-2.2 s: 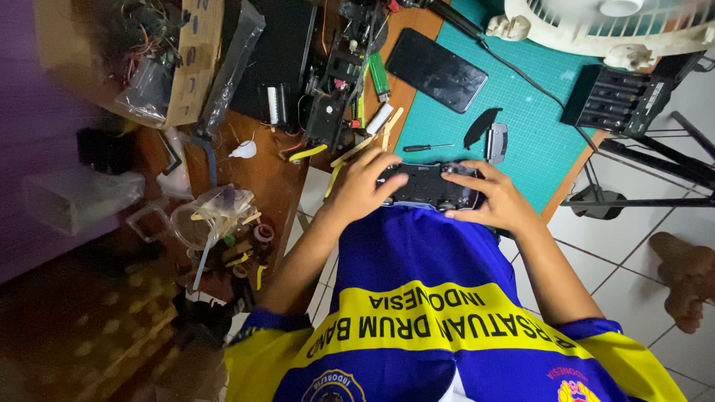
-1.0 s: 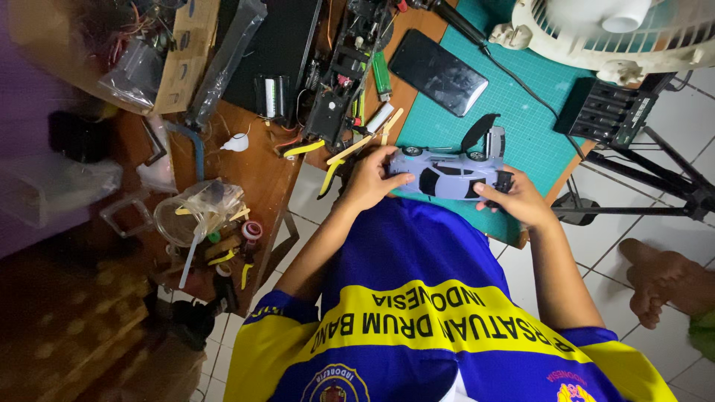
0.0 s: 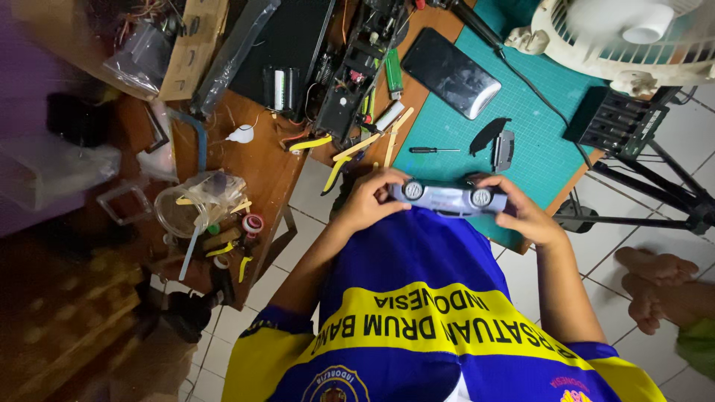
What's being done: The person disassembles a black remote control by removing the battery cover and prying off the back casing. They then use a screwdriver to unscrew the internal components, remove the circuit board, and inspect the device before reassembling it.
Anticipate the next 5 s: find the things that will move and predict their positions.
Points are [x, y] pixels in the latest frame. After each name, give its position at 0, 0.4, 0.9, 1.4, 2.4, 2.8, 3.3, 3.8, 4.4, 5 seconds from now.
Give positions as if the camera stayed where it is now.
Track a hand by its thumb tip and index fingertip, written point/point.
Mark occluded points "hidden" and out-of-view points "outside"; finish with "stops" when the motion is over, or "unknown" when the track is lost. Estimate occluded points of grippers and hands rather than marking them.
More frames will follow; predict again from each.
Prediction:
blue-gray toy car with black underside: [449, 198] [448, 204] [448, 204] [437, 202] [454, 192] [453, 190] [443, 198] [420, 192] stops
left hand: [405, 207]/[400, 186] [399, 214]/[397, 203] [397, 220]/[401, 208] [384, 217]/[394, 216] [421, 176]/[411, 154] [418, 182]/[409, 154] [390, 209]/[387, 199] [389, 214]/[376, 182] [384, 207]/[372, 176] [385, 206]/[369, 169]
right hand: [491, 222]/[480, 188] [478, 238]/[477, 202] [476, 241]/[479, 205] [463, 230]/[474, 205] [498, 194]/[480, 204] [495, 198]/[481, 205] [472, 236]/[467, 201] [454, 225]/[454, 178] [445, 223]/[461, 161] [452, 216]/[453, 162]

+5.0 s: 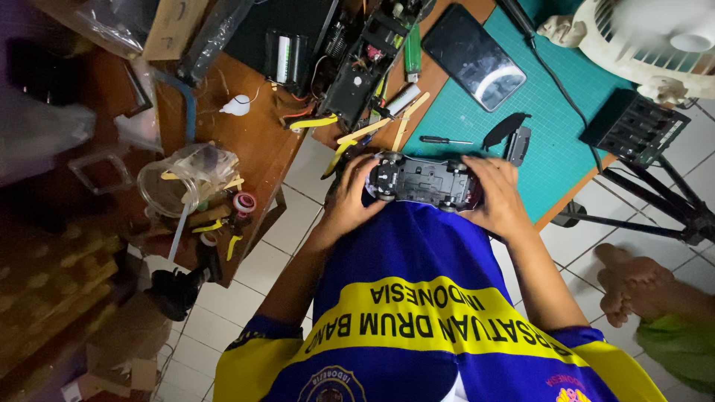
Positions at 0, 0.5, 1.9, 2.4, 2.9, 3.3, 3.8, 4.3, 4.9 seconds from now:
blue-gray toy car with black underside: [425, 182] [425, 177] [410, 183] [407, 181] [412, 176] [399, 180] [408, 183] [415, 178] [416, 180]
red-handled screwdriver: hidden hidden hidden hidden hidden hidden [348, 211] [360, 183] [362, 183]
left hand: [388, 198]/[376, 157] [378, 178]/[359, 144] [360, 160]/[352, 151] [235, 214]/[233, 221] [201, 181]/[197, 183] [214, 228]/[205, 227] [342, 222]/[343, 219] [362, 185]/[353, 187] [365, 186]/[356, 188]
right hand: [455, 214]/[466, 158] [464, 217]/[468, 153] [440, 221]/[419, 165] [438, 217]/[421, 163] [441, 206]/[425, 154] [420, 205]/[409, 155] [412, 214]/[412, 157] [423, 207]/[419, 155] [425, 208]/[419, 156]

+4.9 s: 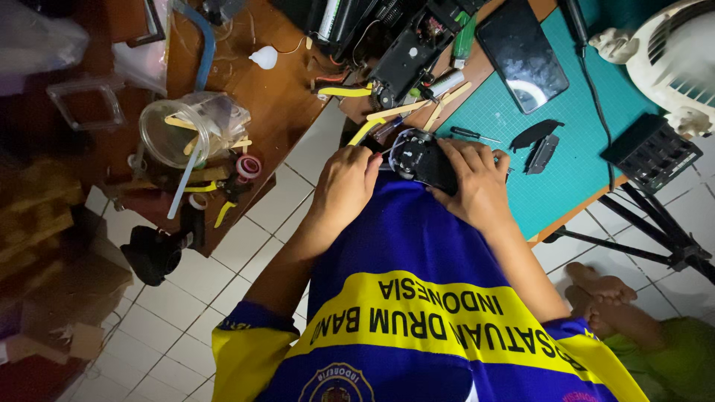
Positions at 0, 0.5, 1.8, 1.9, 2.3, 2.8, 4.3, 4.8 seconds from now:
blue-gray toy car with black underside: [431, 163] [431, 164] [430, 166] [430, 165] [431, 164] [433, 167] [472, 183] [441, 174]
red-handled screwdriver: [378, 155] [379, 156] [382, 156] [384, 155] [385, 150] [282, 130] [292, 116] [287, 113]
left hand: [380, 159]/[369, 160] [380, 158]/[368, 160] [384, 161]/[375, 145] [393, 154]/[379, 141] [385, 145]/[369, 153] [270, 151]/[279, 157] [298, 134]/[282, 138] [413, 209]/[380, 146]
right hand: [433, 194]/[442, 138] [432, 195]/[442, 140] [431, 195]/[441, 142] [431, 195]/[441, 142] [433, 194]/[441, 141] [435, 196]/[443, 138] [469, 219]/[487, 159] [437, 211]/[444, 147]

